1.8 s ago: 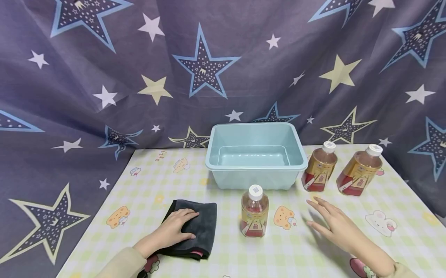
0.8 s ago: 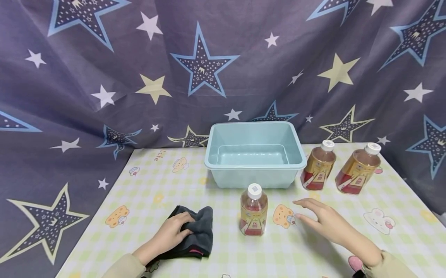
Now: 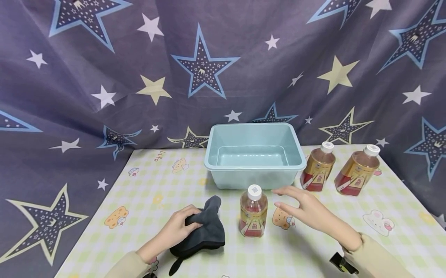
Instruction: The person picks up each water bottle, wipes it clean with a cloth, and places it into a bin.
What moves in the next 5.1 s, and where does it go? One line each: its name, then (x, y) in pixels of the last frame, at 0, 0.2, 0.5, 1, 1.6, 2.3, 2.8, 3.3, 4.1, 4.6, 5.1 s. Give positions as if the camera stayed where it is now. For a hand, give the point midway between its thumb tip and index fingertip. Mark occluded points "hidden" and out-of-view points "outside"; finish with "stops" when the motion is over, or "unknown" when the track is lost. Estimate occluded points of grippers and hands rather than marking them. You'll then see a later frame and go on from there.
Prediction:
dark gray cloth: (200, 231) (203, 231) (207, 229) (216, 222) (227, 220) (231, 221) (230, 227) (227, 233) (229, 228) (232, 220) (232, 220)
left hand: (199, 219) (201, 218) (205, 217) (213, 209) (223, 204) (228, 208) (227, 213) (226, 217) (227, 213) (228, 206) (229, 207)
right hand: (269, 197) (263, 193) (256, 190) (249, 192) stops

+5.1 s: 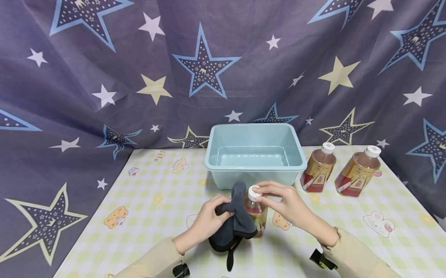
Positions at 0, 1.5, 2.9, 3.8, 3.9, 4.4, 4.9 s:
dark gray cloth: (233, 220) (229, 234) (233, 222) (230, 234) (230, 234) (228, 233) (217, 233)
left hand: (229, 207) (227, 218) (229, 209) (228, 217) (227, 217) (226, 217) (215, 216)

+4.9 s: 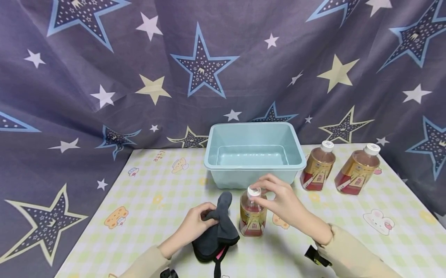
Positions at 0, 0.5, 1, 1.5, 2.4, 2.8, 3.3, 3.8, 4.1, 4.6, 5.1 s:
dark gray cloth: (216, 232) (214, 232) (213, 231) (214, 231) (217, 230) (219, 225) (226, 221) (231, 221) (231, 222) (230, 229) (228, 234)
left hand: (214, 215) (211, 214) (211, 214) (211, 215) (214, 213) (216, 210) (223, 206) (228, 206) (227, 209) (226, 215) (226, 217)

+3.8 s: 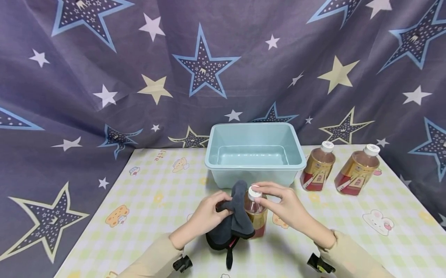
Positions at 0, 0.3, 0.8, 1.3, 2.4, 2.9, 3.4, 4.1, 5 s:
dark gray cloth: (231, 220) (231, 221) (229, 229) (228, 234) (229, 218) (231, 220) (230, 231) (229, 237) (232, 223)
left hand: (228, 205) (227, 208) (226, 214) (226, 217) (226, 204) (225, 207) (226, 217) (226, 220) (227, 209)

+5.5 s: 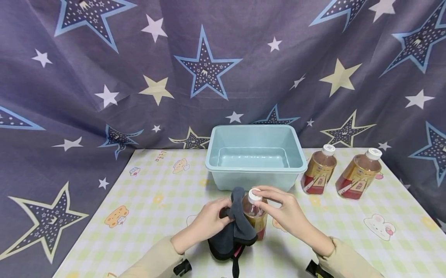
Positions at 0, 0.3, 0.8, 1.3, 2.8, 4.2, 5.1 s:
dark gray cloth: (233, 228) (233, 232) (231, 238) (231, 239) (218, 235) (220, 235) (228, 228)
left hand: (228, 214) (228, 218) (227, 222) (227, 223) (214, 220) (215, 220) (221, 213)

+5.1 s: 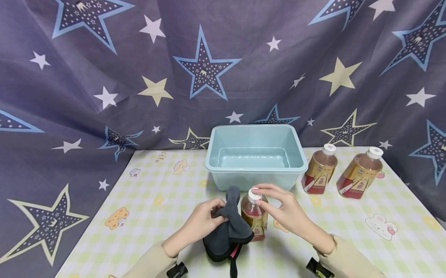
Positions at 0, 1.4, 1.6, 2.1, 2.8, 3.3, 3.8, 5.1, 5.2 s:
dark gray cloth: (229, 229) (233, 235) (232, 237) (232, 241) (234, 234) (235, 227) (235, 231) stops
left hand: (221, 214) (228, 220) (227, 221) (227, 223) (229, 219) (229, 213) (229, 218) stops

